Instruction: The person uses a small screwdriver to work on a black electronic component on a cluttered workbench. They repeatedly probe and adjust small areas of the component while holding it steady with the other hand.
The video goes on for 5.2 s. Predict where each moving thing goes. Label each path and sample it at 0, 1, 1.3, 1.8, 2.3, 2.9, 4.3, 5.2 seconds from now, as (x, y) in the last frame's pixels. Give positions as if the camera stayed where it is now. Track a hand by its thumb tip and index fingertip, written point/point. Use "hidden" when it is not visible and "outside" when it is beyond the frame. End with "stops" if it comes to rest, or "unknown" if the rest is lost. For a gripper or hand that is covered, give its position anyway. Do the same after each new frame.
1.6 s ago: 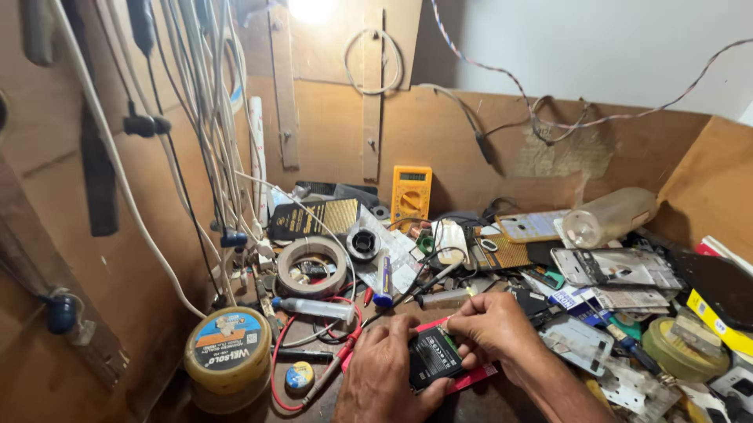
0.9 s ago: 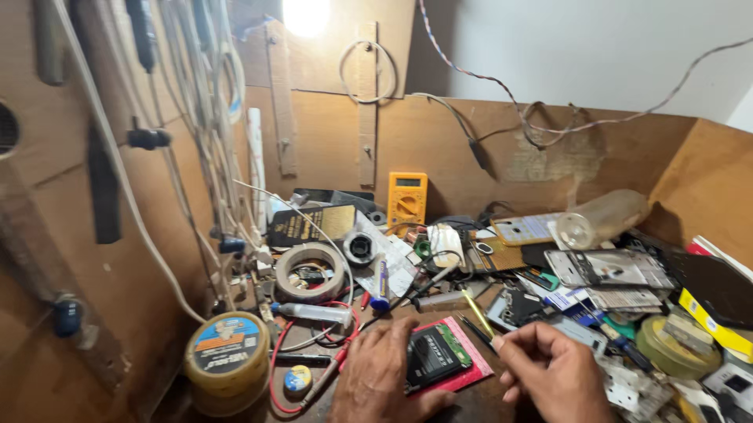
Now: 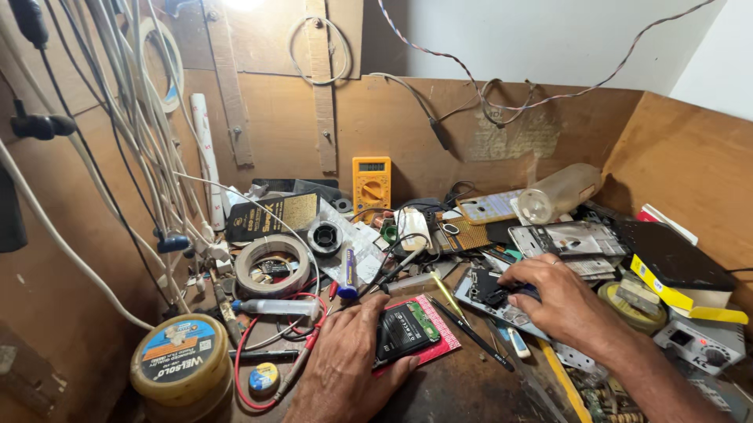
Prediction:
opened phone with black battery and red base: (406, 331) (409, 331) (412, 334) (383, 339) (383, 339) (404, 339) stops
small black plastic phone cover piece: (520, 291) (485, 336) (460, 320) (435, 318) (438, 322) (448, 320) (444, 302) (427, 314)
left hand: (410, 365)/(380, 295) (408, 360)/(381, 296) (404, 349)/(383, 296) (437, 346)/(429, 333) (436, 346)/(425, 320) (378, 315)/(376, 290) (397, 319)/(385, 288) (411, 362)/(384, 297)
right hand: (507, 302)/(503, 279) (482, 332)/(485, 329) (477, 317)/(470, 314) (453, 329)/(451, 301) (454, 331)/(449, 311) (461, 339)/(457, 317) (459, 323)/(465, 308) (427, 329)/(443, 322)

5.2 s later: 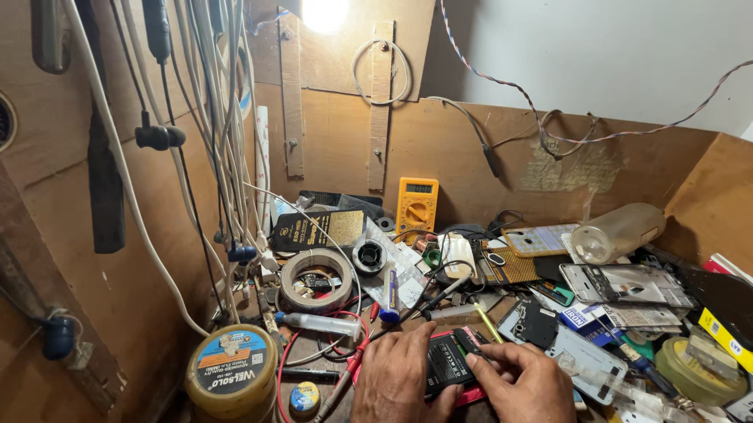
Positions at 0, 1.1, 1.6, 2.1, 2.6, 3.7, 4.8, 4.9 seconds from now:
small black plastic phone cover piece: (468, 343) (466, 350) (466, 350) (465, 349) (471, 350) (468, 353) stops
right hand: (468, 359)/(484, 353) (469, 353)/(472, 337) (466, 353)/(472, 339) (468, 355)/(467, 331) (483, 367)/(461, 313) (481, 384)/(451, 334) (469, 410)/(465, 340) (471, 416)/(468, 340)

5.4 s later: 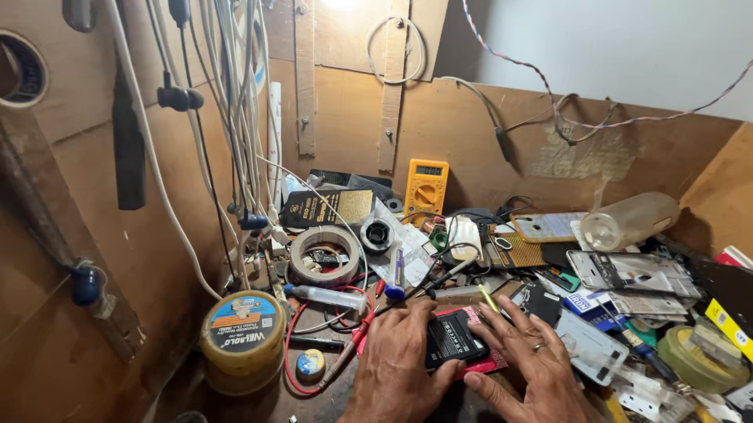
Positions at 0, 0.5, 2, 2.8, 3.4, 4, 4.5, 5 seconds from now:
left hand: (453, 368)/(429, 303) (455, 367)/(436, 287) (450, 368)/(470, 328) (454, 370)/(472, 337) stops
right hand: (471, 381)/(480, 316) (470, 382)/(489, 316) (530, 363)/(544, 335) (575, 315)/(583, 313) (557, 331)/(567, 326) (552, 334)/(569, 339) (552, 326)/(567, 332) (513, 360)/(524, 356)

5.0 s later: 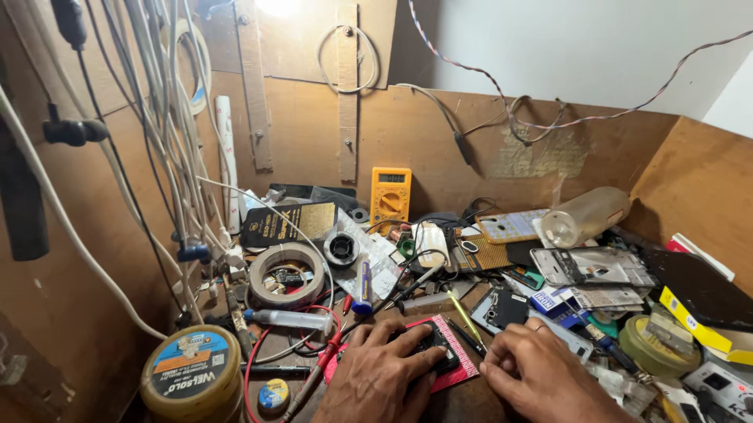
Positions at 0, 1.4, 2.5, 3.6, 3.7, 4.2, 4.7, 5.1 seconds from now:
small black plastic phone cover piece: (446, 347) (446, 347) (443, 343) (442, 344) (444, 343) (441, 343) (435, 333) (441, 344)
right hand: (483, 369)/(494, 363) (476, 373)/(488, 363) (450, 326)/(452, 327) (448, 329)/(447, 325) (450, 327)/(448, 325) (447, 334)/(448, 330) (445, 332)/(453, 327) (451, 330)/(457, 324)

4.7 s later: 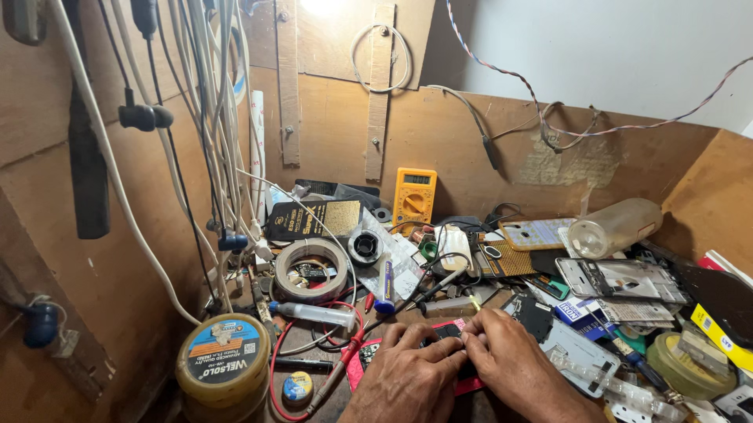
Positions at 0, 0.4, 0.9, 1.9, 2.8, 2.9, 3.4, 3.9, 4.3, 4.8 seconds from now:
small black plastic phone cover piece: (459, 336) (465, 348) (463, 348) (462, 346) (468, 349) stops
small yellow screwdriver: (475, 303) (475, 303) (475, 303) (475, 303) (475, 303) (475, 303) (475, 303) (497, 306) (534, 284) (580, 246)
right hand: (468, 336)/(475, 332) (475, 335)/(481, 329) (468, 335)/(474, 324) (466, 333)/(472, 320) (498, 316)/(507, 315) (498, 324)/(503, 323) (500, 321)/(505, 320) (480, 309)/(500, 313) (514, 282)/(522, 271) (557, 264)/(573, 270)

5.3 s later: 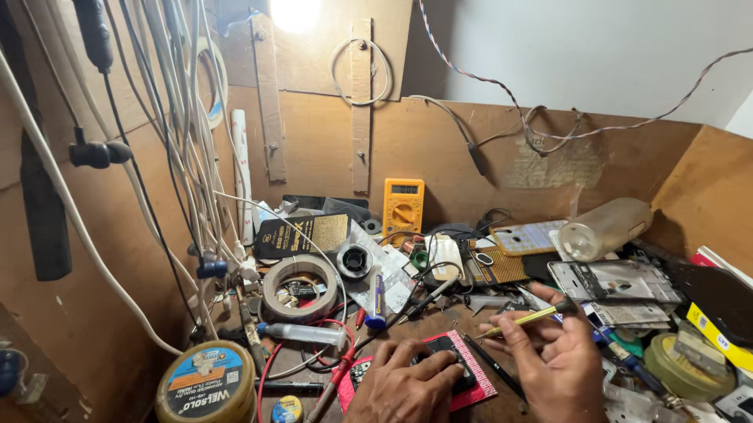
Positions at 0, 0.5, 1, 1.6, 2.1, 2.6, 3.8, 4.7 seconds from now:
small yellow screwdriver: (529, 318) (517, 305) (514, 324) (507, 328) (503, 332) (503, 332) (488, 337) (481, 334)
right hand: (510, 327)/(534, 293) (503, 310)/(531, 274) (500, 331)/(528, 299) (499, 333)/(526, 301) (497, 334)/(522, 303) (496, 333)/(523, 302) (492, 335)/(516, 303) (485, 332)/(502, 298)

